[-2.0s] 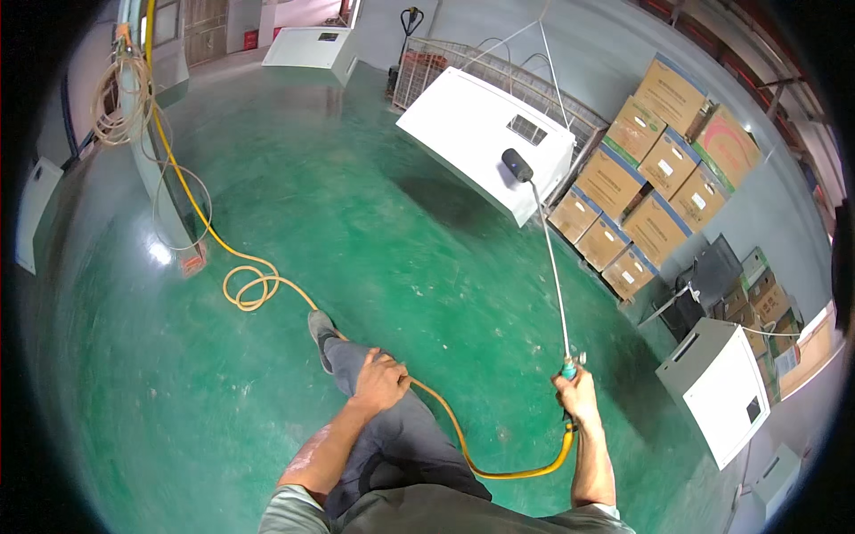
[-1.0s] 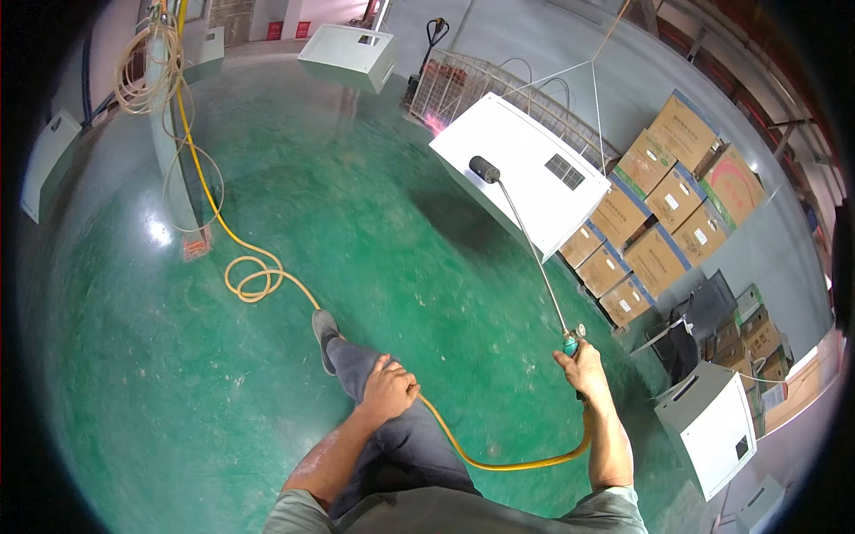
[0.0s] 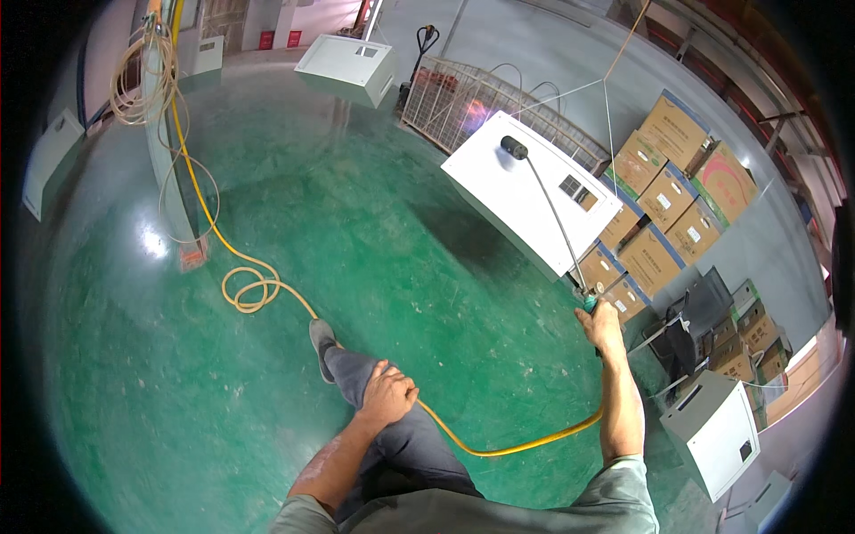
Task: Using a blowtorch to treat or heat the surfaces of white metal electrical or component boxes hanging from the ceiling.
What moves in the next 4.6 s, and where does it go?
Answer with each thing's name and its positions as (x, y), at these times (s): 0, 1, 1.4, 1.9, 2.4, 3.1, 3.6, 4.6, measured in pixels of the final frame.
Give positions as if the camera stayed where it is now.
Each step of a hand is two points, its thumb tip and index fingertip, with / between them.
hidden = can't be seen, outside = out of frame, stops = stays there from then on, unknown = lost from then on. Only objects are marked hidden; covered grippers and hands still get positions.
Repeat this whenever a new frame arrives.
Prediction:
long gas blowtorch with yellow hose: (564, 235) (520, 346) (516, 367) (528, 387) (588, 433) (641, 441) (652, 436) (641, 469)
left hand: (416, 391)/(410, 390) (407, 380)/(400, 378) (408, 380)/(400, 378) (402, 364)/(394, 361) (391, 344)/(385, 346) (386, 344)/(378, 347) stops
right hand: (577, 311)/(593, 312) (506, 438)/(511, 438) (501, 455)/(504, 453) (497, 456)/(500, 457) (528, 462)/(527, 466) (598, 430)/(595, 432) (615, 432)/(613, 433) (605, 454)/(603, 456)

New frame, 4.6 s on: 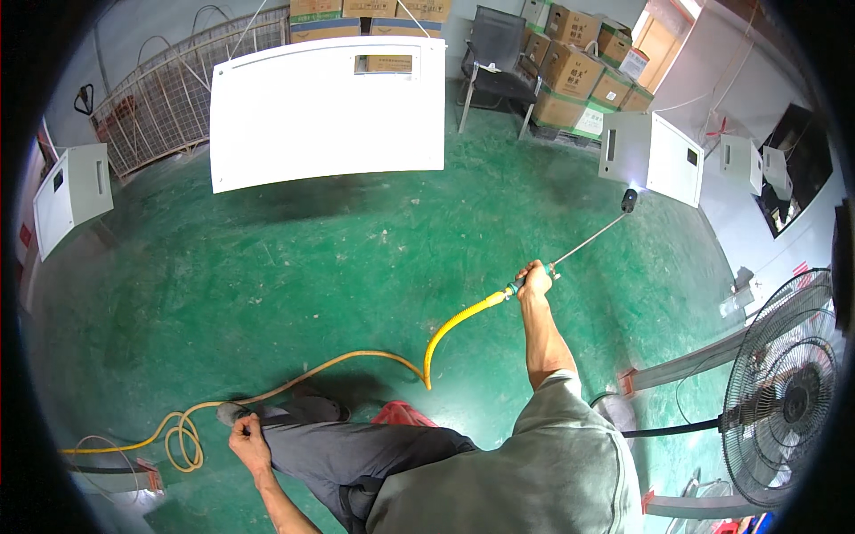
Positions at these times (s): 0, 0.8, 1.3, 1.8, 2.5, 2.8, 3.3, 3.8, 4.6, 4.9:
long gas blowtorch with yellow hose: (584, 243) (572, 240) (440, 232) (432, 265) (444, 292) (383, 306) (234, 253) (180, 246) (216, 234) (229, 225)
right hand: (533, 260)/(533, 264) (518, 309)/(522, 315) (475, 356)/(479, 353) (487, 387)/(492, 388) (484, 390)/(488, 384) (443, 390)/(447, 387) (297, 318)/(301, 317) (242, 301)/(249, 297) (270, 292)/(276, 291) (279, 287)/(283, 285)

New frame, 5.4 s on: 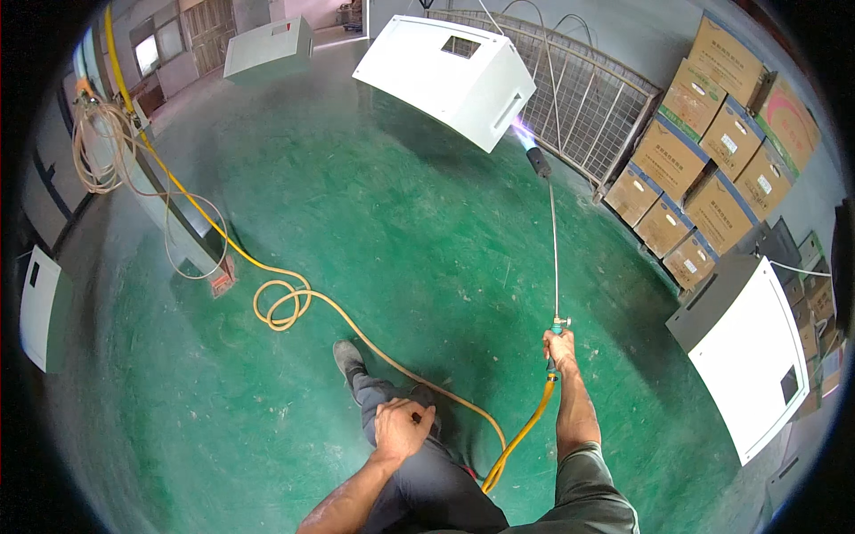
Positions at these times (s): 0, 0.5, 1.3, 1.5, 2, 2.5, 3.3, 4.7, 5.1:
long gas blowtorch with yellow hose: (556, 254) (552, 237) (546, 275) (532, 296) (512, 297) (486, 272) (542, 319) (606, 387) (642, 367)
left hand: (432, 410)/(423, 418) (435, 413)/(427, 418) (437, 412)/(428, 416) (436, 411)/(427, 414) (429, 408)/(421, 415) (423, 409)/(415, 415) (416, 409)/(409, 408) (414, 415)/(407, 410) (411, 416)/(405, 411)
right hand: (544, 334)/(547, 338) (545, 310)/(547, 314) (537, 353)/(539, 358) (526, 380)/(529, 383) (507, 389)/(510, 391) (489, 375)/(492, 376) (529, 412)/(533, 413) (572, 492)/(577, 487) (602, 474)/(608, 470)

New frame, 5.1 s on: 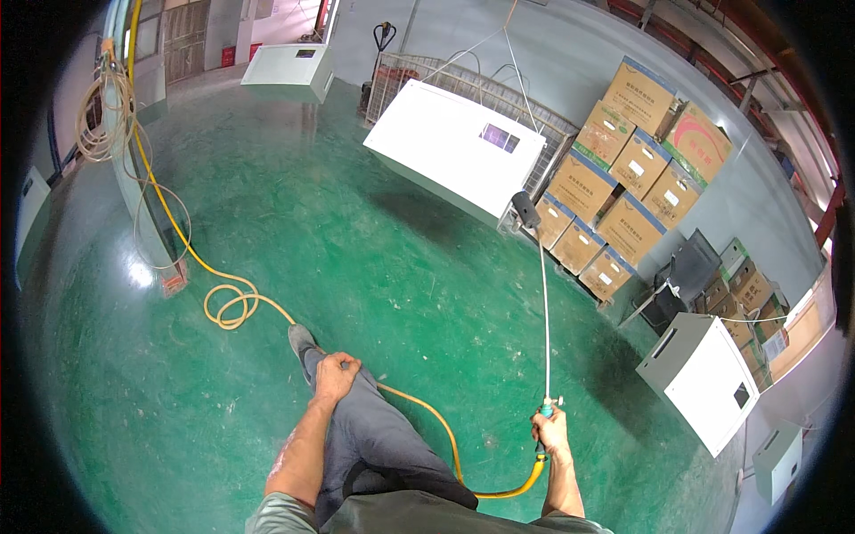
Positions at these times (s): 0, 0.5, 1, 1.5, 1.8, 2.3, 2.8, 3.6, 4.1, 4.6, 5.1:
long gas blowtorch with yellow hose: (546, 320) (568, 307) (516, 326) (541, 260) (525, 243) (504, 272) (490, 327) (512, 365) (581, 422) (639, 424) (643, 427)
right hand: (533, 418)/(537, 414) (548, 407)/(551, 406) (520, 429)/(525, 426) (532, 354)/(538, 355) (523, 336)/(531, 340) (512, 376)/(522, 378) (492, 426)/(501, 427) (490, 441)/(494, 444) (525, 468)/(527, 472) (587, 428)/(587, 431) (600, 426)/(599, 428)

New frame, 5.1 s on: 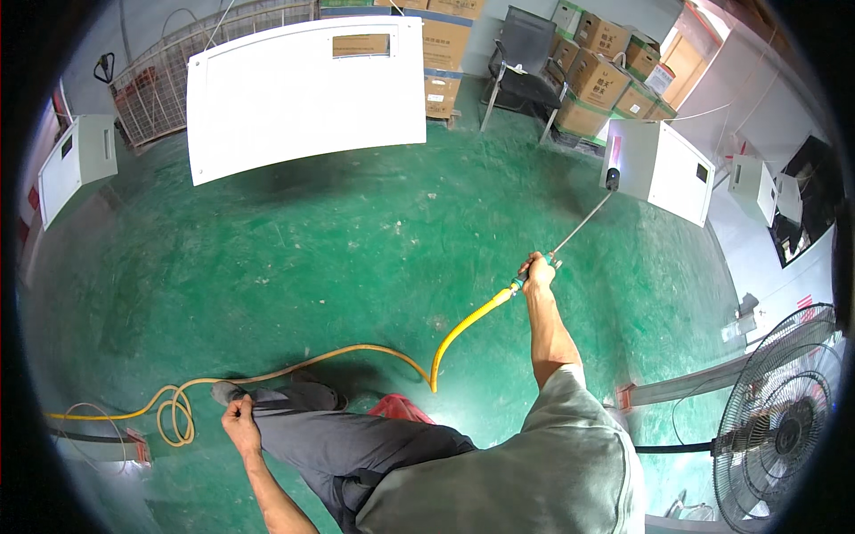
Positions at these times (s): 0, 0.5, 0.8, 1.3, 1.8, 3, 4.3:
long gas blowtorch with yellow hose: (578, 228) (595, 219) (597, 230) (593, 248) (586, 245) (491, 202) (418, 290)
right hand: (531, 252)/(531, 256) (538, 244)/(540, 250) (536, 254)/(538, 260) (535, 271)/(536, 275) (542, 266)/(543, 271) (495, 338)/(501, 337) (466, 387)/(469, 382)

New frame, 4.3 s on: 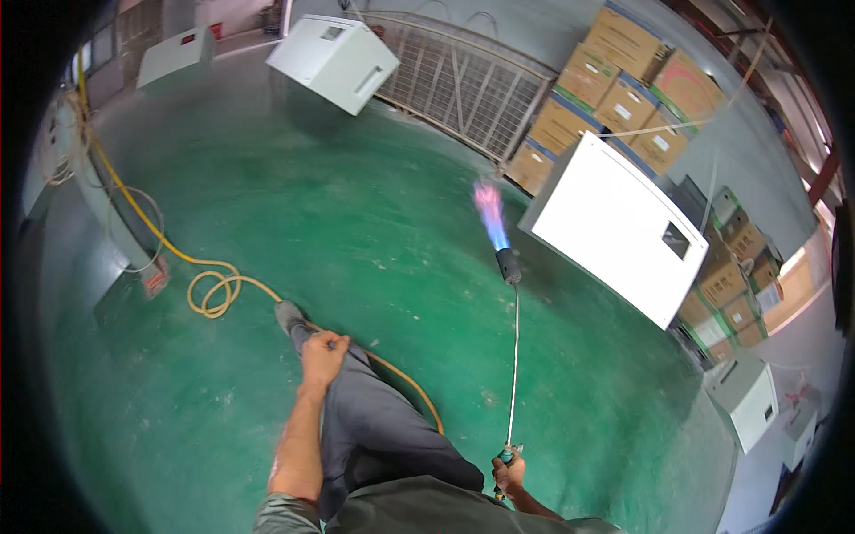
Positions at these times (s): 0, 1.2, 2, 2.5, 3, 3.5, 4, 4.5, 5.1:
long gas blowtorch with yellow hose: (516, 366) (386, 205) (423, 207) (436, 202) (447, 204) (443, 196) (436, 202) (433, 242) (452, 246)
left hand: (345, 338)/(338, 341) (339, 330)/(332, 339) (340, 327)/(333, 335) (341, 327)/(334, 336) (343, 329)/(336, 339) (348, 328)/(341, 336) (351, 328)/(344, 333) (348, 326)/(342, 335) (315, 403)/(299, 393)
right hand: (494, 459)/(499, 458) (401, 291)/(403, 289) (420, 284)/(424, 286) (430, 281)/(434, 283) (439, 277)/(442, 278) (441, 260)/(444, 263) (438, 266)/(441, 267) (436, 313)/(439, 316) (458, 335)/(461, 335)

